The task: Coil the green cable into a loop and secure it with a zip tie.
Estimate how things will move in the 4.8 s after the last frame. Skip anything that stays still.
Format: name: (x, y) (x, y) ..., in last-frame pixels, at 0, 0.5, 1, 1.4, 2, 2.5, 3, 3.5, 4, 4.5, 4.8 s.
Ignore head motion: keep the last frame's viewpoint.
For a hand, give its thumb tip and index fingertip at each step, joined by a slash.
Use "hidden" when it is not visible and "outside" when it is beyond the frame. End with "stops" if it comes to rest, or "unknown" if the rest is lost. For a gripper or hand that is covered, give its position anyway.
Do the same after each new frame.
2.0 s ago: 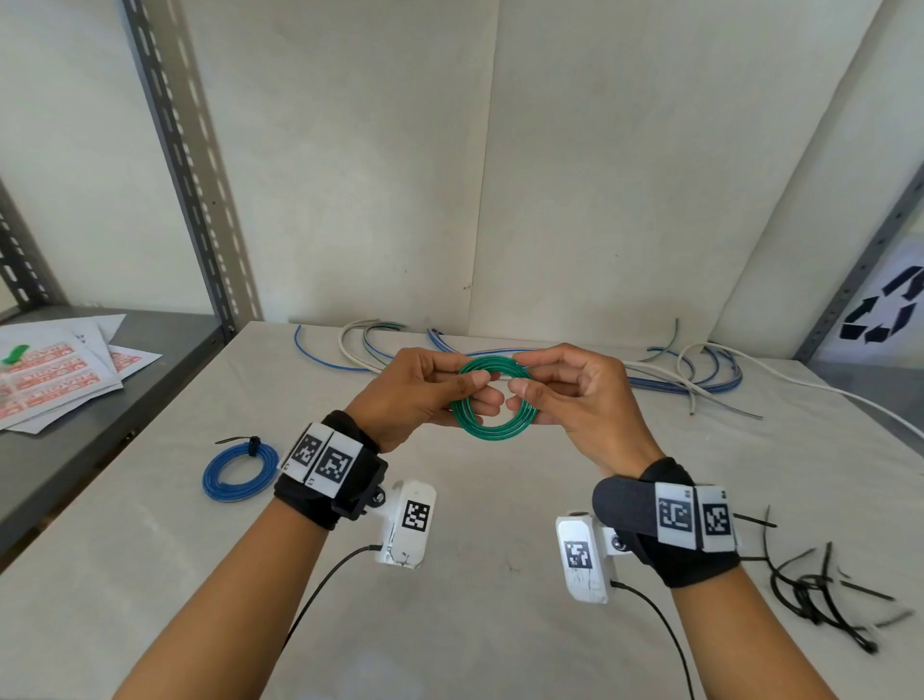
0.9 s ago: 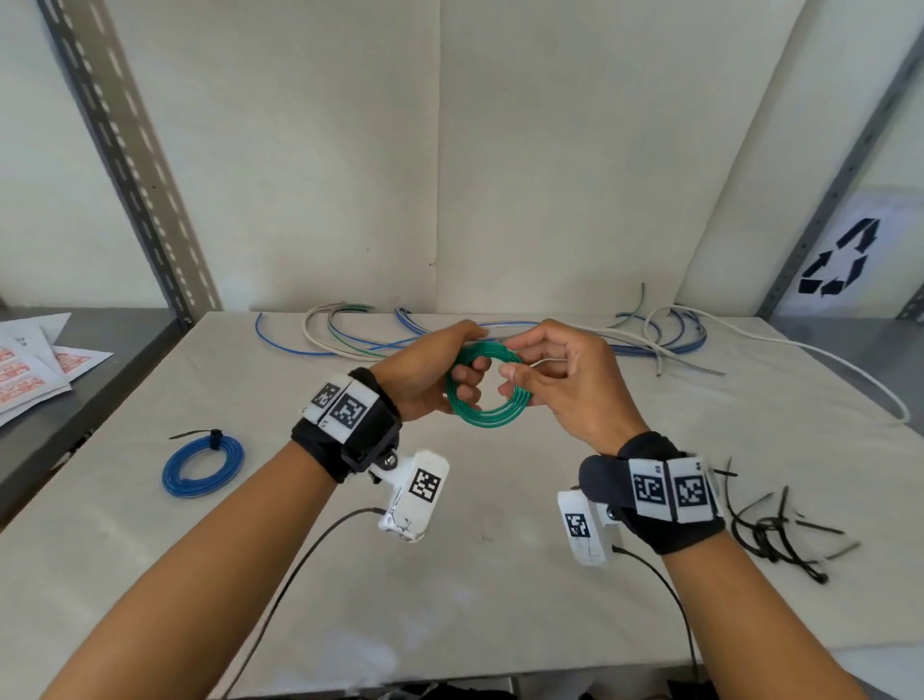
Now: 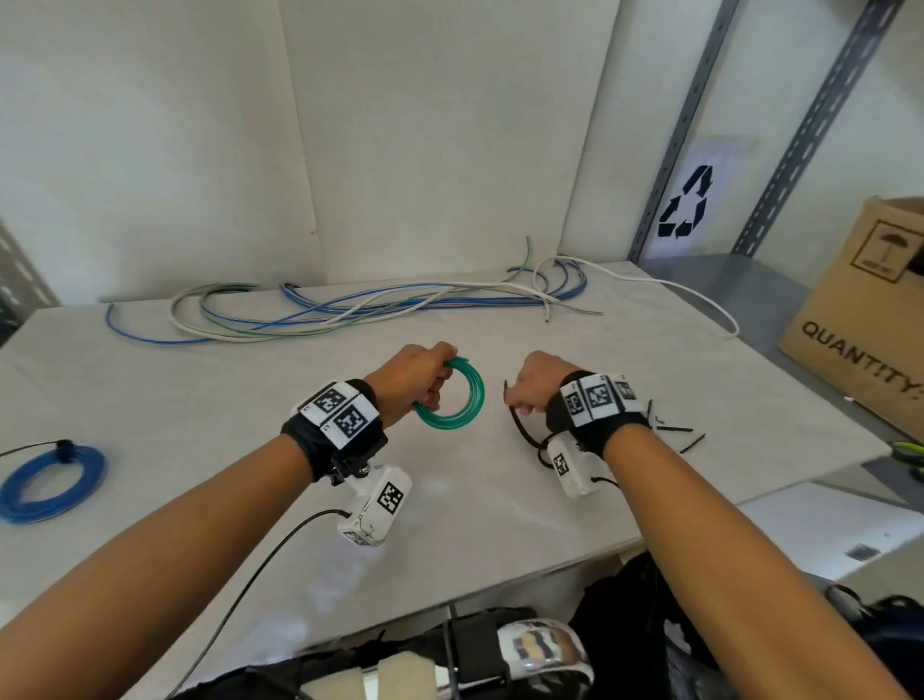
green coiled cable: (450, 394) (363, 356) (339, 347) (328, 332) (339, 336) (345, 342) (361, 352) (360, 367) (337, 371) (322, 359) (313, 372)
black zip tie: (521, 426) (375, 309) (353, 304) (349, 310) (349, 318) (358, 321) (372, 332) (376, 322) (338, 321) (317, 312) (315, 324)
left hand: (454, 351)/(440, 371) (349, 311)/(355, 335) (318, 299)/(328, 323) (315, 285)/(328, 299) (333, 284)/(341, 307) (344, 299)/(352, 318) (363, 308)/(368, 327) (361, 316)/(349, 343) (337, 314)/(316, 322) (330, 300)/(308, 314) (331, 316)/(315, 327)
right hand: (511, 398)/(522, 403) (378, 306)/(375, 302) (351, 310)/(360, 314) (366, 280)/(346, 294) (356, 297)/(348, 322) (365, 302)/(356, 325) (380, 297)/(373, 303) (401, 297)/(399, 296) (357, 321)/(349, 313) (343, 315)/(343, 317) (337, 328)/(343, 326)

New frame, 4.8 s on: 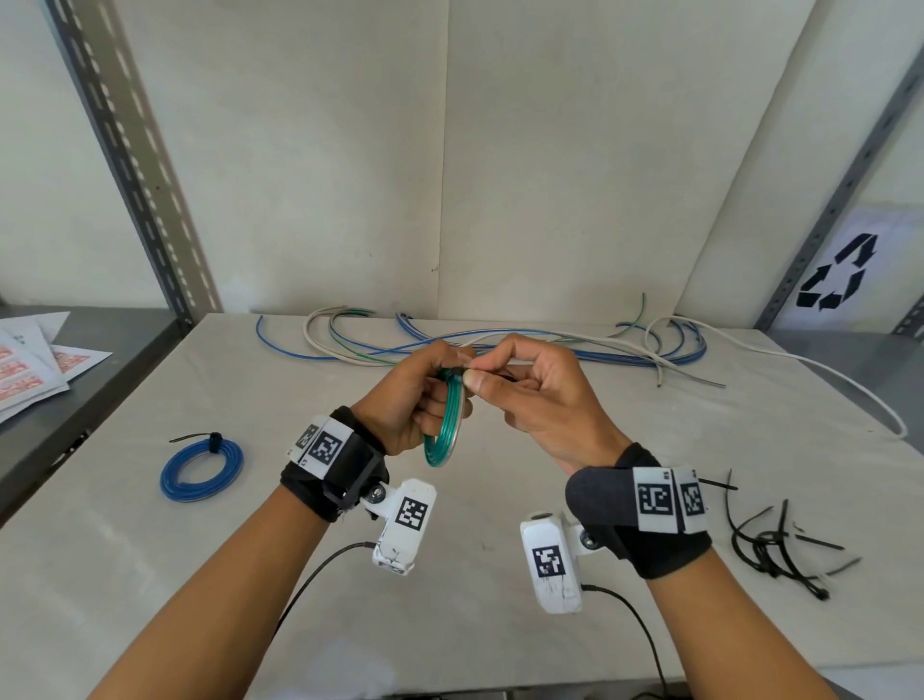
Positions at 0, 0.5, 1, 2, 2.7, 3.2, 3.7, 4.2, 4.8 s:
green coiled cable: (445, 419) (446, 413) (433, 369) (177, 365) (146, 393) (224, 459) (240, 451) stops
black zip tie: (453, 372) (452, 370) (434, 338) (215, 345) (193, 363) (243, 433) (249, 431) stops
green cable: (374, 357) (374, 357) (374, 357) (374, 357) (374, 357) (374, 357) (374, 357) (390, 340) (414, 206)
left hand: (469, 367)/(452, 374) (463, 362)/(444, 372) (418, 321)/(428, 341) (208, 377)/(220, 364) (181, 381)/(190, 381) (226, 401)/(241, 391) (316, 350)/(317, 348) (389, 375)/(389, 357) (371, 208)/(354, 234)
right hand: (473, 380)/(480, 378) (469, 376)/(477, 377) (449, 365)/(449, 376) (252, 348)/(255, 365) (256, 339)/(259, 357) (289, 441)/(298, 440) (399, 375)/(404, 361) (435, 362)/(428, 364) (533, 292)/(535, 306)

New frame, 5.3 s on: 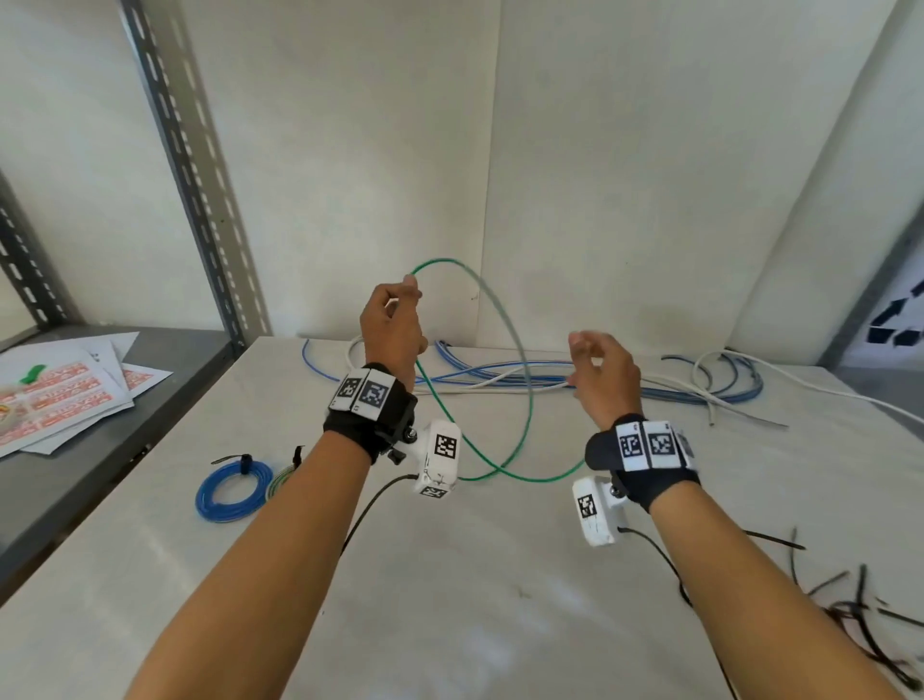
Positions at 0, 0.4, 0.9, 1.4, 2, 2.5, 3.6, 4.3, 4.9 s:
green cable: (469, 274) (440, 341) (483, 296) (487, 318) (488, 377) (466, 381) (468, 332) (465, 326) (475, 343)
left hand: (409, 280)/(416, 299) (368, 281)/(382, 295) (433, 288)/(452, 287) (444, 293)/(458, 285) (480, 371)/(483, 357) (463, 379)/(470, 374) (459, 338)/(467, 334) (457, 329)/(461, 328) (470, 313)/(478, 351)
right hand: (579, 330)/(577, 337) (544, 367)/(528, 407) (542, 323)/(543, 306) (517, 318)/(505, 309) (498, 355)/(499, 323) (504, 352)/(507, 357) (506, 342)/(510, 340) (506, 335)/(499, 328) (500, 353)/(504, 354)

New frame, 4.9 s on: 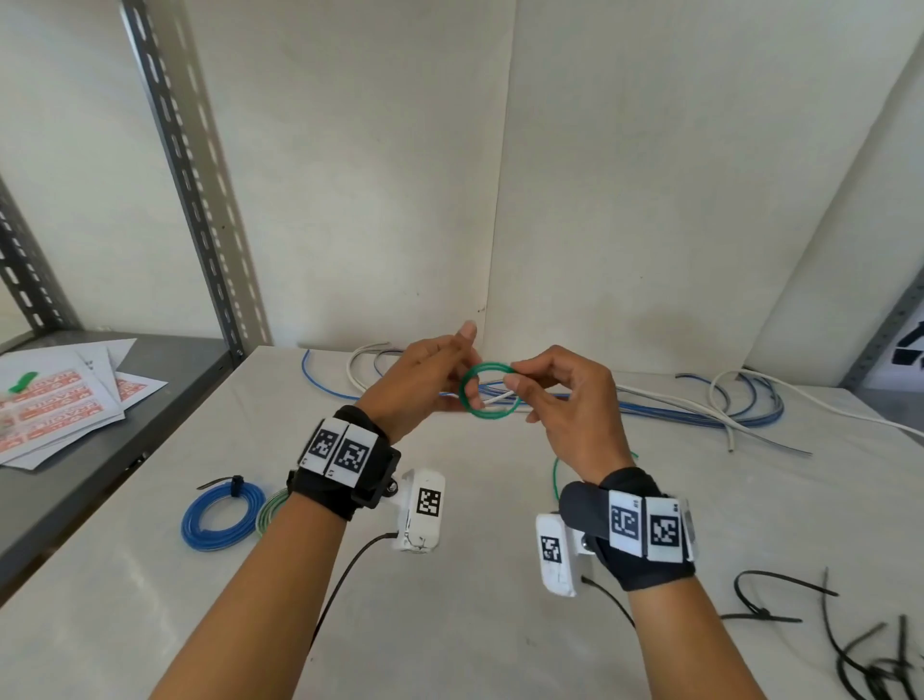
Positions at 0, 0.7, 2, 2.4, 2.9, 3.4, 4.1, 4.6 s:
green cable: (489, 391) (472, 358) (480, 378) (482, 400) (478, 376) (488, 360) (497, 399) (497, 376)
left hand: (478, 334)/(486, 374) (445, 316)/(439, 342) (474, 328)/(472, 369) (485, 376)/(487, 382) (473, 352)/(477, 360) (477, 337)/(483, 340) (493, 389)/(494, 381) (484, 359)/(485, 355)
right hand: (510, 377)/(515, 379) (497, 364)/(502, 359) (498, 371)/(500, 355) (504, 386)/(498, 373) (513, 362)/(511, 361) (512, 360)/(521, 362) (516, 385)/(527, 387) (525, 360)/(530, 360)

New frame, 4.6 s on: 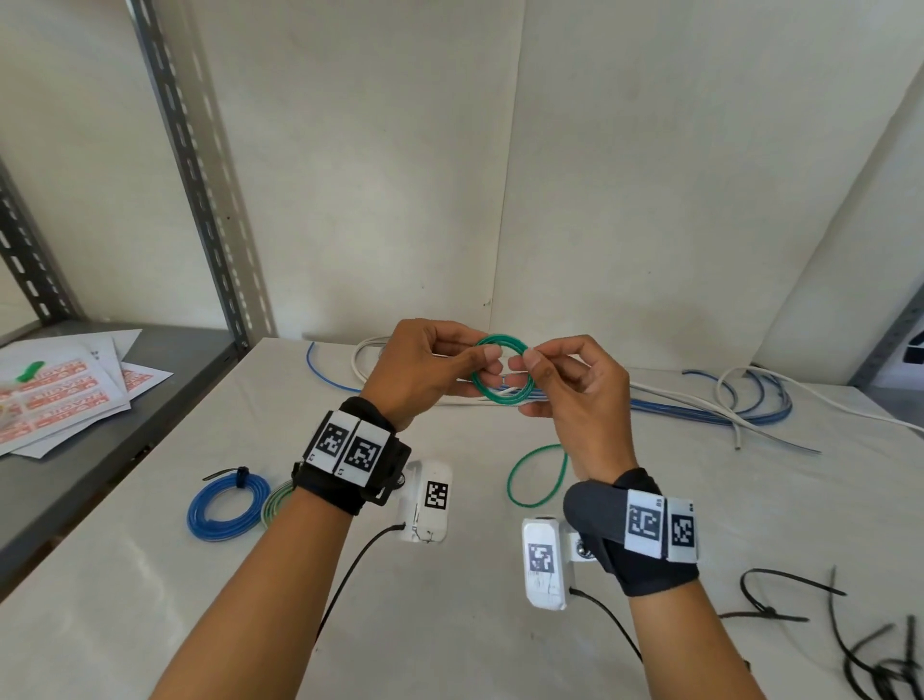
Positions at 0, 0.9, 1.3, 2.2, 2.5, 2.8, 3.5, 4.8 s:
green cable: (504, 369) (488, 417) (480, 377) (487, 354) (491, 358) (487, 401) (507, 363) (502, 391)
left hand: (491, 353)/(492, 348) (495, 350)/(485, 408) (469, 328)/(469, 365) (458, 304)/(461, 340) (462, 317)/(487, 341) (483, 355)/(489, 369) (485, 330)/(501, 344) (490, 379)/(493, 374)
right hand: (533, 354)/(538, 354) (502, 391)/(498, 389) (515, 369)/(513, 362) (520, 356)/(517, 349) (515, 363)/(520, 340) (508, 383)/(496, 361) (535, 357)/(539, 347) (533, 368)/(521, 355)

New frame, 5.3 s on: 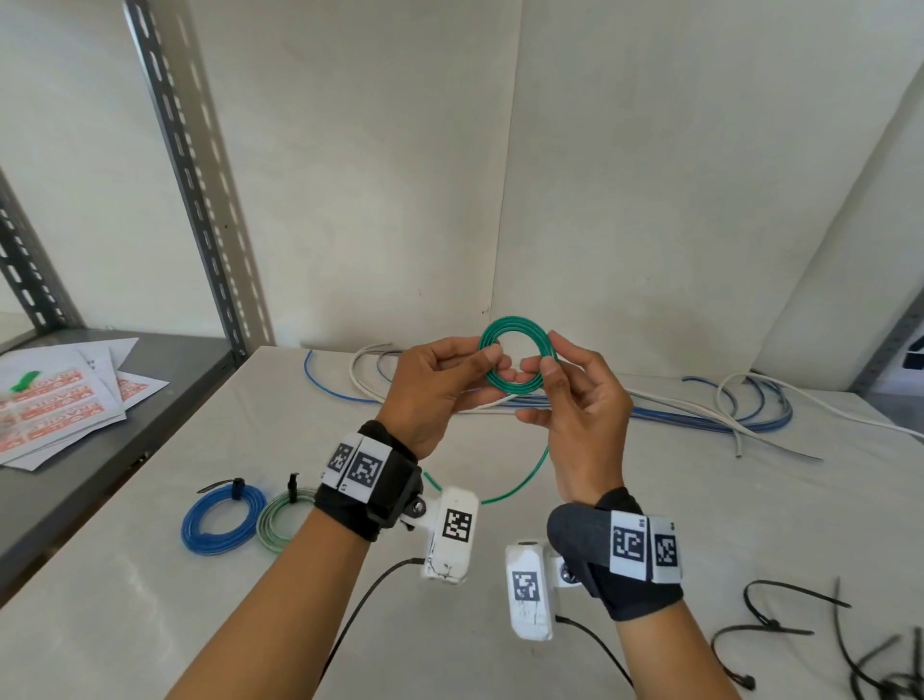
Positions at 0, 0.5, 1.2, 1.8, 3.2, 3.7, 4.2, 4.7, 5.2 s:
green cable: (515, 355) (510, 420) (519, 357) (509, 409) (486, 398) (500, 368) (508, 364) (508, 400) (503, 384)
left hand: (490, 354)/(495, 349) (499, 406)/(501, 404) (502, 361)/(505, 355) (496, 403)/(498, 401) (479, 387)/(480, 378) (479, 355)/(484, 353) (490, 357)/(493, 356) (496, 399)/(498, 383) (483, 374)/(483, 367)
right hand: (550, 360)/(551, 337) (536, 389)/(514, 377) (545, 364)/(557, 359) (540, 388)/(531, 376) (522, 383)/(520, 375) (530, 374)/(536, 358) (548, 371)/(553, 364) (535, 386)/(538, 375) (542, 374)/(540, 365)

